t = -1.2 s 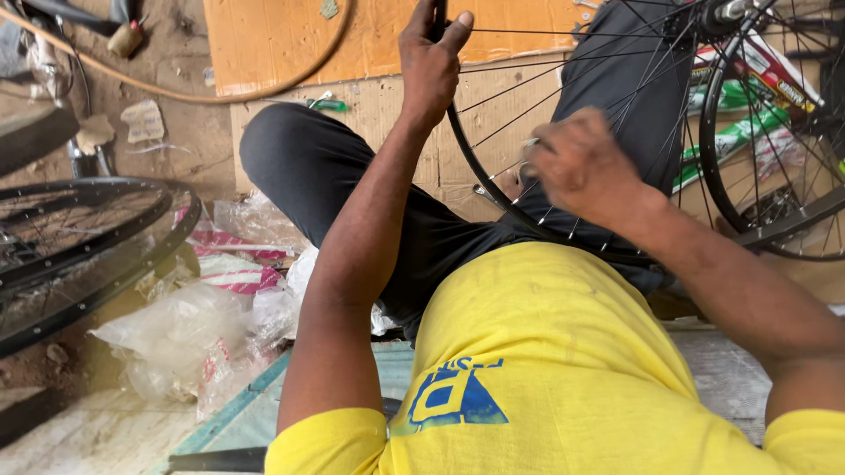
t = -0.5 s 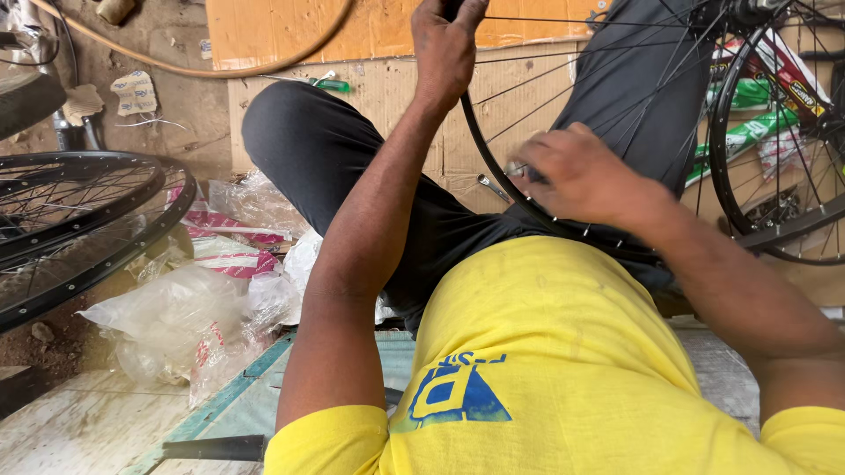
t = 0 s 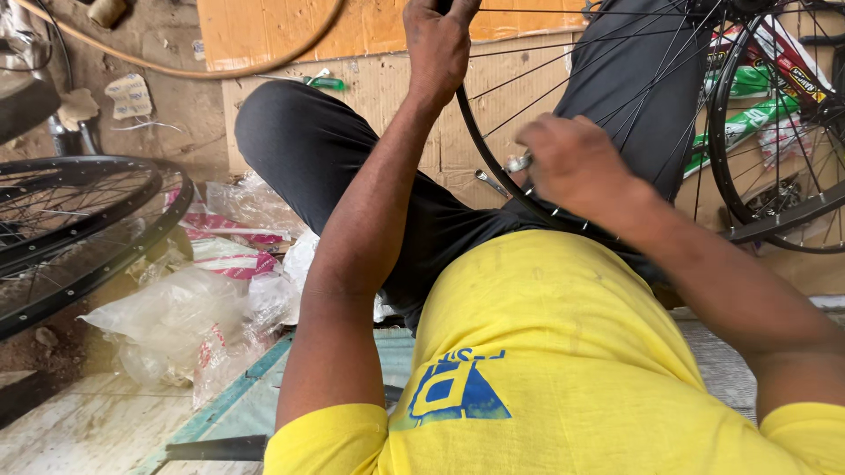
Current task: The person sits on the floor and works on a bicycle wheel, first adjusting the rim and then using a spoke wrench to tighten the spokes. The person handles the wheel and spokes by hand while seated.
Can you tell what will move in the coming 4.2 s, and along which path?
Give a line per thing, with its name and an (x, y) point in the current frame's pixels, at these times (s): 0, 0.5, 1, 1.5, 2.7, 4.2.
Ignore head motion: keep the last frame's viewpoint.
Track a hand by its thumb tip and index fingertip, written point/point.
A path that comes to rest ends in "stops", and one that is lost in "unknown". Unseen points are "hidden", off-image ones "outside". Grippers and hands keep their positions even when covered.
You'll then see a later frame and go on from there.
black spoked bicycle wheel: (733, 7) outside outside outside outside (709, 6)
round metal spoke wrench: (519, 162) (509, 167) (511, 162) (514, 163) (515, 132) (489, 157)
left hand: outside/(465, 21) outside/(465, 10) outside/(464, 9) outside outside (439, 4)/(443, 11)
right hand: (526, 170)/(524, 155) (525, 170)/(515, 146) (518, 177)/(508, 150) (520, 179)/(513, 159) (523, 154)/(522, 140) (491, 171)/(485, 156)

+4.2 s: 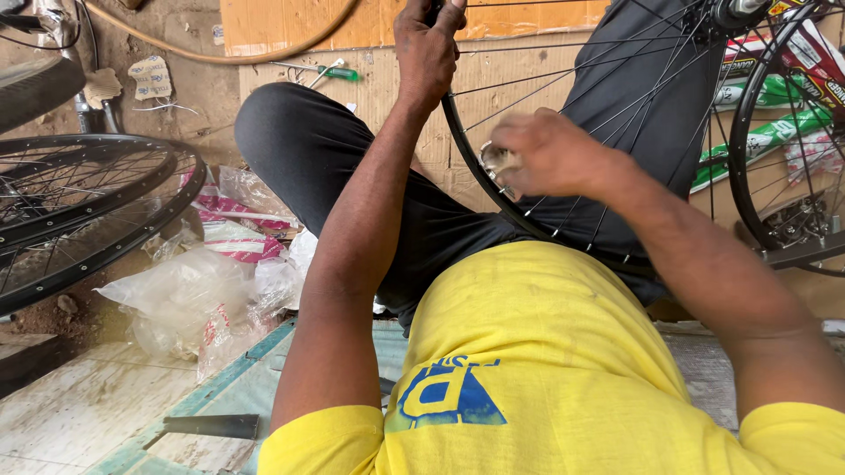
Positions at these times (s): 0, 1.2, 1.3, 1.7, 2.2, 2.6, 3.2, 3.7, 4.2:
black spoked bicycle wheel: (730, 12) (725, 11) (727, 11) (729, 6) outside outside outside (751, 1) outside
left hand: outside/(457, 8) (462, 2)/outside (466, 1)/outside outside/(460, 7) outside outside/(472, 1) (477, 1)/outside (479, 2)/outside (477, 4)/outside
right hand: (497, 171)/(491, 156) (499, 172)/(498, 160) (497, 164)/(493, 143) (513, 180)/(510, 166) (510, 157)/(501, 146) (512, 166)/(508, 133) (513, 160)/(503, 137) (525, 156)/(516, 138) (506, 169)/(501, 136)

